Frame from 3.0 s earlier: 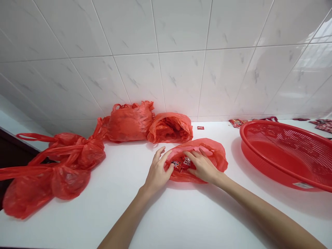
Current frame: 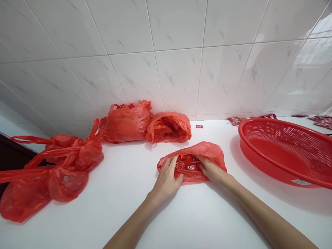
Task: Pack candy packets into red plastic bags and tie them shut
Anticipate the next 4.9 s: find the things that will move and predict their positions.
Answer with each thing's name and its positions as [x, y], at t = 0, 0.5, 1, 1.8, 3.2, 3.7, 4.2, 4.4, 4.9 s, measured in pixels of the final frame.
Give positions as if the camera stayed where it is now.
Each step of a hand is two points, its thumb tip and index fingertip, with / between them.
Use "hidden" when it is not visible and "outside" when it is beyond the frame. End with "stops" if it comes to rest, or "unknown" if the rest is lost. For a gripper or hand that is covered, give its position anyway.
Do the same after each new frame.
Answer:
dark red candy packet with white lettering: [196, 159] [193, 164] [189, 164] stops
left hand: [179, 173]/[179, 156] [185, 169]/[185, 157] [186, 163]/[182, 174] [185, 165]/[186, 175] [186, 167]/[183, 178] [186, 167]/[183, 179] [188, 167]/[182, 180] [188, 167]/[187, 179] [185, 167]/[190, 178]
right hand: [198, 165]/[191, 160] [195, 155]/[191, 158] [192, 161]/[194, 168] [193, 164]/[189, 169] [195, 162]/[191, 173] stops

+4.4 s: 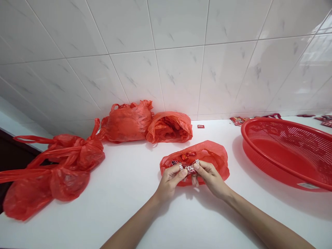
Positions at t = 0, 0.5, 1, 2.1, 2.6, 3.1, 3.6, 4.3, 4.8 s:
red plastic bag with candy: [196, 162] [196, 162] [194, 160] [192, 159] [201, 158] [214, 183] [203, 157] [195, 155] [199, 157]
left hand: [188, 168]/[188, 181] [186, 168]/[191, 179] [176, 165]/[180, 167] [157, 161]/[167, 161] [178, 125]/[176, 123] [211, 136]/[206, 134] [187, 108]/[184, 105] [183, 172]/[180, 151] [191, 142]/[179, 150]
right hand: [194, 164]/[191, 175] [195, 163]/[191, 173] [198, 156]/[196, 158] [218, 148]/[219, 151] [235, 116]/[234, 121] [209, 129]/[210, 134] [209, 141]/[200, 141] [208, 133]/[204, 130] [217, 143]/[212, 140]

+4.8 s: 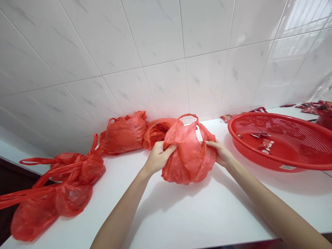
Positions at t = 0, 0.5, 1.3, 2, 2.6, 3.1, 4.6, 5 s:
red plastic bag with candy: [188, 156] [191, 156] [189, 148] [190, 158] [192, 157] [189, 154] [193, 160] [190, 164]
left hand: [179, 143]/[171, 152] [171, 154]/[170, 149] [160, 112]/[162, 115] [166, 124]/[166, 119] [172, 139]/[173, 132] [164, 133]/[164, 135] [183, 122]/[185, 130] [180, 142]/[182, 141]
right hand: [204, 141]/[201, 139] [205, 139]/[202, 140] [204, 124]/[207, 129] [195, 121]/[191, 121] [195, 121]/[191, 123] [197, 119]/[194, 123] [184, 136]/[184, 138] [188, 141]/[183, 138]

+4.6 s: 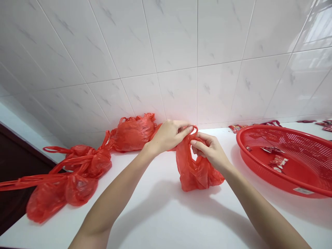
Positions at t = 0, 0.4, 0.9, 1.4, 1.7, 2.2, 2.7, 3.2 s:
red plastic bag with candy: [198, 168] [194, 172] [187, 174] [189, 172] [191, 170] [182, 160] [192, 169] [201, 178]
left hand: [191, 129]/[192, 136] [186, 147]/[188, 147] [193, 155]/[182, 152] [187, 146]/[185, 146] [174, 151]/[169, 147] [170, 135]/[164, 133] [182, 142]/[188, 142] [197, 151]/[193, 135]
right hand: [191, 142]/[191, 145] [195, 147]/[189, 144] [193, 147]/[193, 147] [196, 147]/[197, 152] [211, 160]/[216, 167] [209, 135]/[210, 141] [203, 141]/[201, 143] [197, 142]/[193, 138]

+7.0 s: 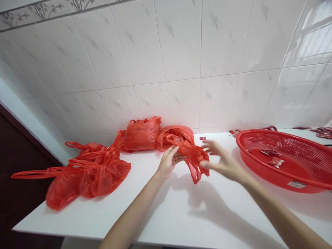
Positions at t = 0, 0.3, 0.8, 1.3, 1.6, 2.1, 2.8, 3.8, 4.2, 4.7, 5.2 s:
empty red plastic bag: [193, 158] [189, 161] [197, 160] [195, 169] [200, 167] [200, 170] [198, 171] [198, 178] [198, 172] stops
left hand: [181, 147]/[179, 150] [176, 149]/[171, 145] [179, 162]/[180, 155] [186, 164]/[186, 159] [179, 162]/[181, 166] [191, 169]/[194, 168] [175, 173]/[183, 164] [178, 181]/[187, 175] [178, 179]/[190, 169] [182, 178]/[190, 178] [177, 177]/[188, 174]
right hand: [196, 162]/[195, 150] [199, 158]/[198, 160] [216, 154]/[216, 154] [205, 171]/[198, 174] [215, 172]/[214, 175] [203, 176]/[203, 176] unknown

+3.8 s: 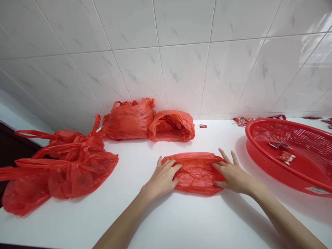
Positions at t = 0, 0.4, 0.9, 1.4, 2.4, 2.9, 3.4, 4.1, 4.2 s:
left hand: [173, 178]/[184, 170] [172, 176]/[187, 163] [177, 174]/[186, 173] [171, 174]/[185, 169] [177, 172]/[185, 165] [175, 178]/[184, 166] [179, 172]/[186, 167] [182, 178]/[182, 163] [183, 178]/[182, 163]
right hand: [215, 180]/[211, 170] [214, 167]/[205, 170] [207, 173]/[204, 167] [212, 177]/[208, 161] [214, 177]/[208, 165] [211, 175]/[210, 167] [210, 168]/[208, 168] [213, 179]/[209, 163] [215, 180]/[210, 163]

